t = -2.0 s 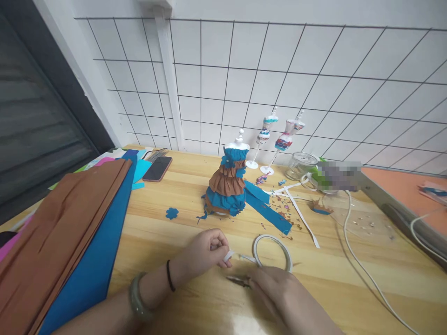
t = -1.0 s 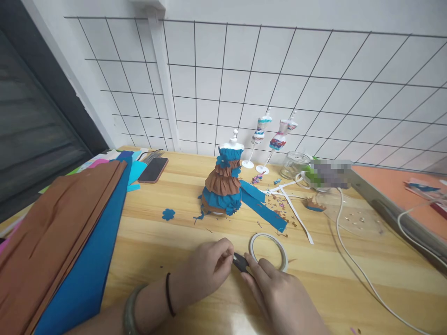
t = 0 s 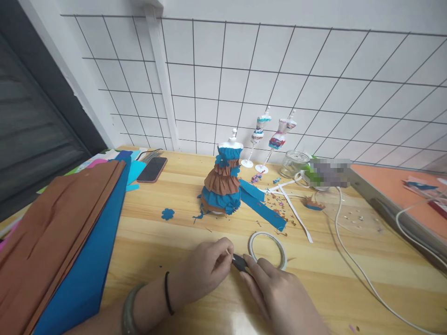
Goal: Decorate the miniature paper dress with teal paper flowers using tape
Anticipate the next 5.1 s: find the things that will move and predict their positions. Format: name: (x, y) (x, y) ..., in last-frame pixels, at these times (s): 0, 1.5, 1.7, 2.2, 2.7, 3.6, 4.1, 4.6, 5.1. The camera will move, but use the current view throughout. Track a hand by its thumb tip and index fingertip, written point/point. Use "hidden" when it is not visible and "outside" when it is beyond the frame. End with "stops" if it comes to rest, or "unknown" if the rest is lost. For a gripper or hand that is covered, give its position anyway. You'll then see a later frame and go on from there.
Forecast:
yellow thread snips with black blades: (242, 265) (240, 304) stops
small cut piece of tape: hidden (214, 231) (212, 230) (237, 263) (240, 266) (244, 264) (241, 257) stops
left hand: (228, 257)/(229, 263) (213, 237)/(216, 242) (212, 233)/(215, 238) (238, 263)/(236, 268) (238, 274)/(242, 272) (238, 276)/(246, 266) (237, 273)/(244, 265) stops
right hand: (247, 275)/(243, 260) (244, 276)/(246, 289) (249, 267)/(246, 279) (247, 271)/(243, 271) (246, 271)/(239, 268) (248, 264)/(248, 272) (248, 263)/(243, 265) (247, 261)/(244, 259) (244, 264)/(240, 264)

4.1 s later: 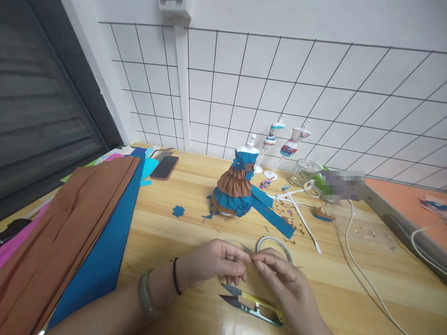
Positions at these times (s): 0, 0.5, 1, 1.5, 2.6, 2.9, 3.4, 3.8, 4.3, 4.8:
small cut piece of tape: (251, 259) (252, 259) (249, 259) (252, 269) (250, 255) stops
left hand: (248, 272)/(254, 267) (248, 271)/(253, 263) (247, 271)/(252, 265) (238, 246)/(241, 241) (246, 258)/(252, 258) (243, 257)/(249, 260) (244, 261)/(244, 260) (243, 263)/(248, 257) (243, 261)/(249, 261) (242, 260)/(249, 262)
right hand: (258, 265)/(253, 266) (257, 263)/(253, 260) (255, 265)/(250, 265) (254, 272)/(253, 277) (263, 252)/(251, 283) (260, 260)/(250, 288) (259, 259)/(251, 288) (262, 254)/(250, 287) (258, 254)/(253, 288) (262, 249)/(257, 290)

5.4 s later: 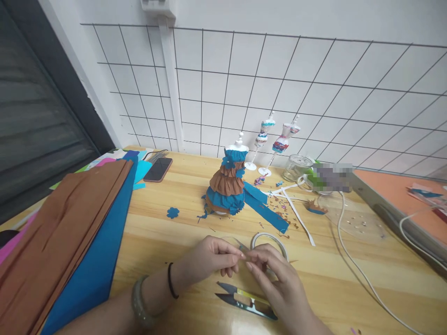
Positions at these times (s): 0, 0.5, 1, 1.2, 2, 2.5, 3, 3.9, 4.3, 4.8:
miniature mannequin in teal and brown paper dress: (228, 181) (228, 181) (228, 181) (228, 181) (228, 185) (230, 187) (231, 188) (232, 191) stops
small cut piece of tape: (244, 258) (243, 259) (248, 244) (255, 211) hidden hidden hidden hidden hidden hidden
left hand: (244, 259)/(245, 265) (243, 264)/(245, 278) (222, 211)/(219, 199) (229, 188)/(217, 155) (239, 173)/(221, 142) (240, 176)/(223, 144) (241, 178)/(236, 156) (243, 176)/(243, 167) (242, 177)/(241, 170) (240, 176)/(239, 169)
right hand: (250, 266)/(245, 262) (254, 265)/(242, 263) (255, 250)/(247, 247) (261, 223)/(252, 215) (248, 192)/(243, 172) (251, 192)/(244, 170) (250, 193)/(242, 170) (250, 196)/(238, 175) (249, 196)/(240, 175) (253, 189)/(249, 175)

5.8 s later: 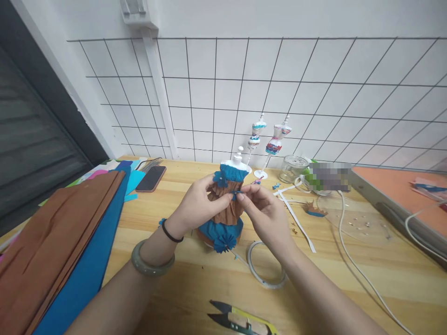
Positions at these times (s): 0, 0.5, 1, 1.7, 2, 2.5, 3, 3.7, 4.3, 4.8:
left hand: (233, 195)/(234, 186) (233, 195)/(232, 185) (236, 199)/(237, 184) (235, 199)/(238, 186) (235, 199)/(238, 186) (229, 206)/(234, 191) (240, 213)/(241, 197) (233, 199)/(234, 185) (233, 201)/(235, 189) (234, 207)/(236, 193)

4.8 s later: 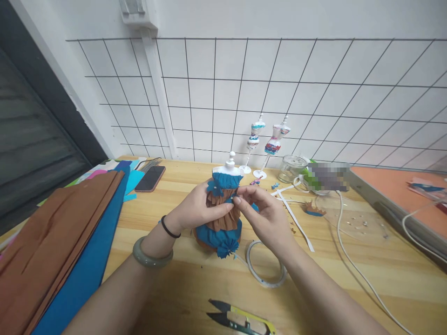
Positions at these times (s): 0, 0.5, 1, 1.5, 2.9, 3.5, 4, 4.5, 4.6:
miniature mannequin in teal and brown paper dress: (223, 210) (222, 211) (222, 211) (220, 204) (223, 218) (237, 233) (234, 221) (214, 189) (214, 189)
left hand: (233, 206)/(235, 193) (233, 208)/(233, 192) (232, 208)/(233, 194) (231, 203)/(227, 176) (236, 216)/(237, 174) (255, 241)/(262, 185) (186, 161)/(183, 142) (143, 143)/(148, 134) (140, 143)/(146, 133)
right hand: (237, 200)/(237, 196) (240, 200)/(242, 195) (242, 203)/(235, 200) (245, 196)/(243, 189) (262, 188)/(256, 178) (281, 185)/(265, 190) (272, 166)/(261, 169) (219, 128)/(217, 139) (218, 122)/(215, 136)

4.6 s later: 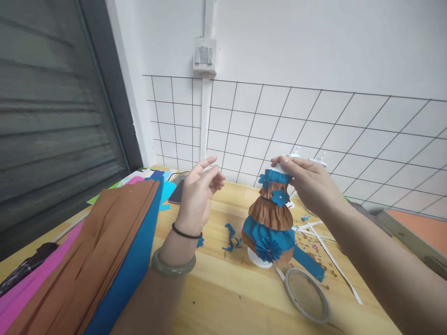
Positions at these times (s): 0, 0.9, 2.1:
miniature mannequin in teal and brown paper dress: (271, 216) (291, 202) (262, 185)
left hand: (219, 168)/(217, 158) (261, 262)/(256, 256) (292, 278)/(286, 272)
right hand: (282, 158)/(272, 167) (322, 155)/(316, 159) (283, 145)/(276, 147)

